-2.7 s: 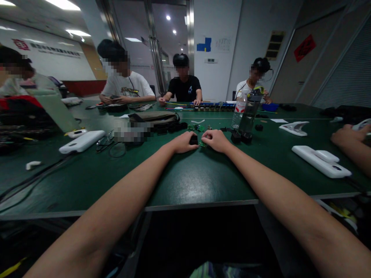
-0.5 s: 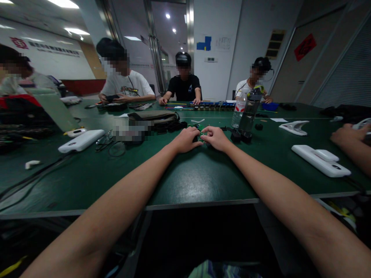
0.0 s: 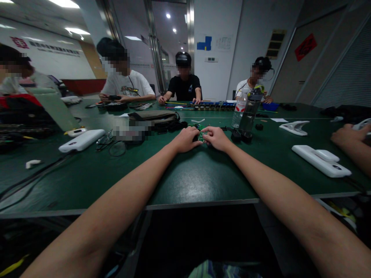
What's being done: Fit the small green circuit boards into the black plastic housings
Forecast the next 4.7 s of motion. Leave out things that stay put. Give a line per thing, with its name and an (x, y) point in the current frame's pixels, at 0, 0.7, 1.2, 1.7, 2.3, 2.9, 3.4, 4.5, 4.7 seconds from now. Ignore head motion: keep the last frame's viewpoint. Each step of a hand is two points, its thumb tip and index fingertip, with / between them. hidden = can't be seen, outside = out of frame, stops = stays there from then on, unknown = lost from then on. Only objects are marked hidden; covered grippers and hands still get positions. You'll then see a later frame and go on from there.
left hand: (202, 143)/(199, 139) (203, 142)/(199, 139) (203, 143)/(199, 139) (197, 146)/(194, 134) (196, 146)/(195, 133) (196, 146)/(194, 133) (197, 145)/(194, 132) (197, 145)/(197, 133) (196, 146)/(197, 135)

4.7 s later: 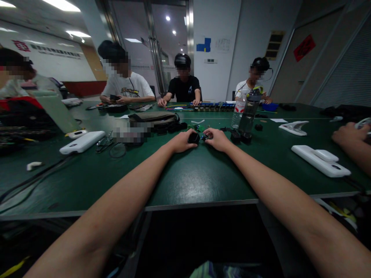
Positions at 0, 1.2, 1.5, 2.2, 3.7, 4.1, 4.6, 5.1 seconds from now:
left hand: (196, 147)/(197, 135) (188, 142)/(196, 132) (200, 143)/(202, 132) (198, 141)/(199, 134) (198, 140)/(199, 135) stops

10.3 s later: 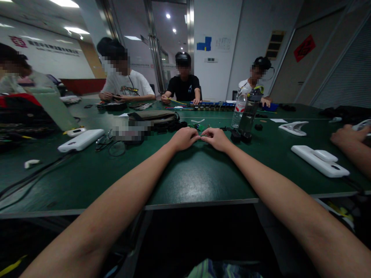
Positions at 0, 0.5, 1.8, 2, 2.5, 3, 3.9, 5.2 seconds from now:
small green circuit board: (201, 135) (200, 135) (200, 134) (200, 134) (200, 133) (201, 134) (202, 141) (202, 144)
left hand: (200, 137)/(196, 139) (199, 137)/(194, 140) (200, 138)/(194, 141) (200, 138)/(194, 141) (199, 137)/(193, 141) (198, 140)/(196, 127) (187, 141)/(191, 134) (188, 142)/(191, 133)

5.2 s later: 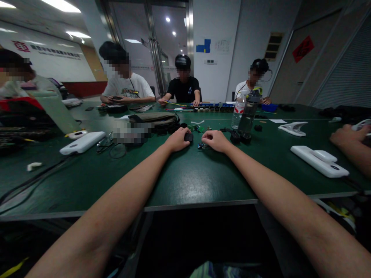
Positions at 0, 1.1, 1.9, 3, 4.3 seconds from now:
left hand: (188, 143)/(191, 135) (189, 144)/(192, 137) (190, 143)/(191, 134) (192, 144)/(198, 135) (192, 144)/(198, 135)
right hand: (203, 141)/(201, 142) (205, 141)/(201, 142) (204, 141)/(202, 142) (205, 148)/(200, 150) (202, 143)/(202, 143)

